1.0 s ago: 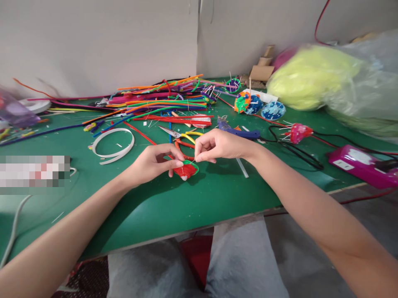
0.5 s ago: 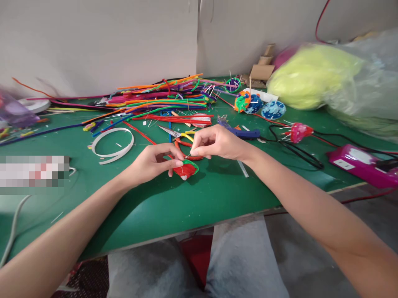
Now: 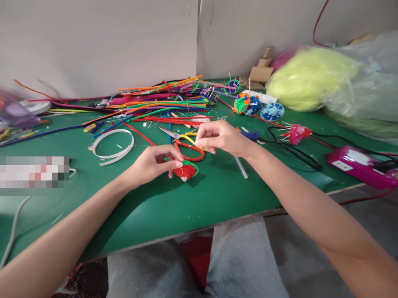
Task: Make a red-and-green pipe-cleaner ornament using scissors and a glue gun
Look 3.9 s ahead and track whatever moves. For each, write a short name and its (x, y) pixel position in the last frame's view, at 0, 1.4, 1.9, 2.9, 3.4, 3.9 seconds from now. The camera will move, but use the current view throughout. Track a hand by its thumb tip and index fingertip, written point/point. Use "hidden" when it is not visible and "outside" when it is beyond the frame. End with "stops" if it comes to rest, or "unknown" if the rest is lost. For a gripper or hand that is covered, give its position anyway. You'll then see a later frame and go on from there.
red-and-green pipe-cleaner ornament: (186, 171) (176, 148) (180, 160) (180, 162) (176, 147) (175, 149)
left hand: (186, 164)/(181, 164) (169, 144)/(171, 140) (180, 159)/(181, 141) (170, 146)/(173, 134) (180, 149)/(179, 148) (183, 153)/(171, 132)
right hand: (195, 145)/(201, 147) (186, 152)/(193, 154) (186, 158)/(191, 160) (187, 159)/(191, 160) (189, 152)/(190, 150) (188, 156)/(190, 156)

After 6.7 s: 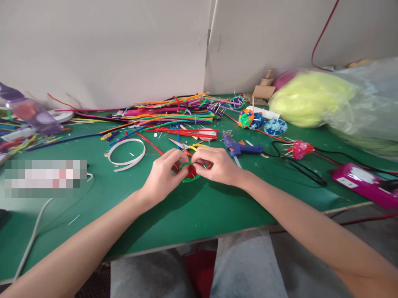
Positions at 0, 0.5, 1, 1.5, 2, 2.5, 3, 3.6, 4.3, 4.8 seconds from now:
red-and-green pipe-cleaner ornament: (190, 172) (189, 170) (190, 170) (193, 173) (198, 176) (197, 175) (196, 173) stops
blue hot glue gun: (236, 147) (236, 147) (236, 147) (236, 147) (235, 146) (254, 124) (242, 152) (240, 154) stops
left hand: (184, 166)/(187, 166) (185, 164)/(190, 165) (186, 166)/(189, 165) (185, 168)/(193, 171) (188, 173)/(196, 175) stops
right hand: (197, 163)/(197, 168) (197, 163)/(198, 169) (198, 163)/(199, 169) (207, 149)/(202, 152) (243, 154)/(237, 142) (254, 133)/(246, 134) (258, 153)/(241, 171) (254, 155)/(241, 171) (258, 159)/(235, 165) (257, 160)/(236, 166)

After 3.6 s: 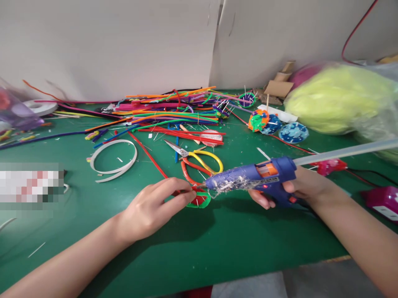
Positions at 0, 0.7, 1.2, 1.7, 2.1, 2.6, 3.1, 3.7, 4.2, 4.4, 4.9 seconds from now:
red-and-green pipe-cleaner ornament: (198, 199) (199, 200) (199, 199) (198, 198) (198, 196) (190, 190) (184, 187) (184, 188) (187, 194) stops
blue hot glue gun: (259, 178) (260, 180) (261, 181) (264, 180) (266, 180) (255, 162) (254, 162) (266, 179) stops
left hand: (185, 198)/(194, 200) (184, 201)/(191, 202) (185, 202)/(194, 203) (183, 201)/(193, 202) (182, 199)/(194, 202) (175, 183)/(184, 188) (171, 179)/(177, 182) (175, 179)/(177, 176) (181, 184)/(180, 179) stops
right hand: (288, 189)/(259, 200) (293, 196)/(253, 193) (290, 196)/(252, 193) (295, 196)/(254, 192) (292, 196)/(258, 191) (269, 171)/(258, 160) (257, 166)/(245, 156) (204, 166)/(203, 173) (195, 173)/(199, 178) (196, 173)/(200, 177) (198, 172)/(201, 178)

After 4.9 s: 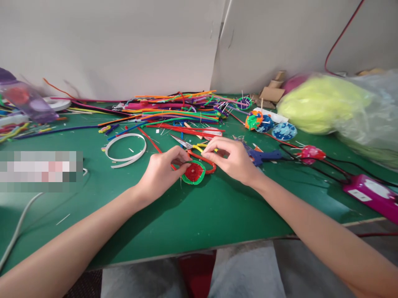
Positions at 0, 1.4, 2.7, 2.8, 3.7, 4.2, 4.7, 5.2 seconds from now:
left hand: (187, 165)/(188, 162) (187, 164)/(188, 166) (186, 162)/(192, 165) (187, 164)/(193, 167) (185, 167)/(188, 171) (186, 167)/(192, 170) stops
right hand: (203, 154)/(205, 159) (201, 154)/(205, 158) (208, 152)/(211, 155) (208, 155)/(211, 157) (205, 172)/(207, 175) (207, 170)/(202, 174) (206, 170)/(202, 175) (208, 168)/(205, 172)

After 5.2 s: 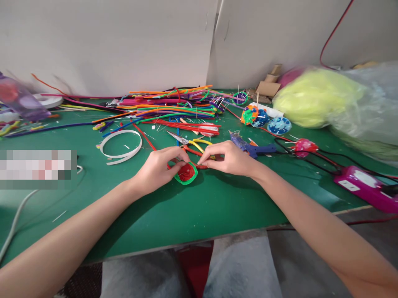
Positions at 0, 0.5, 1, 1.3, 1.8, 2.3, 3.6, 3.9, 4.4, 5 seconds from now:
red-and-green pipe-cleaner ornament: (186, 173) (186, 173) (185, 174) (185, 173) (197, 183) (189, 155) (192, 160) (192, 158) (193, 148) (192, 153)
left hand: (182, 162)/(187, 164) (181, 162)/(188, 164) (181, 162)/(189, 166) (182, 159)/(189, 163) (197, 168)/(200, 155) (180, 143)/(181, 146) (192, 161)/(185, 152) (192, 159)/(187, 150) (177, 142)/(181, 140) (187, 154)/(184, 154)
right hand: (203, 163)/(199, 167) (201, 165)/(197, 170) (201, 166)/(198, 171) (206, 154)/(207, 151) (197, 169)/(198, 172) (197, 152)/(202, 156) (198, 157)/(200, 158) (199, 156)/(201, 157) (202, 153)/(200, 158) (201, 147)/(205, 143)

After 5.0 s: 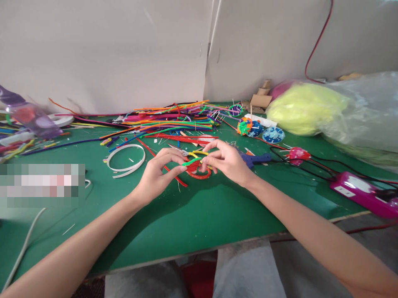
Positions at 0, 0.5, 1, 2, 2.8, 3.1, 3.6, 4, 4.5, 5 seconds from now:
right hand: (200, 160)/(204, 156) (198, 167)/(206, 170) (198, 168)/(206, 171) (200, 164)/(206, 168) (201, 159)/(201, 170) (199, 167)/(203, 163) (200, 162)/(204, 167) (201, 160)/(205, 169) (204, 156)/(205, 166) (202, 161)/(205, 168)

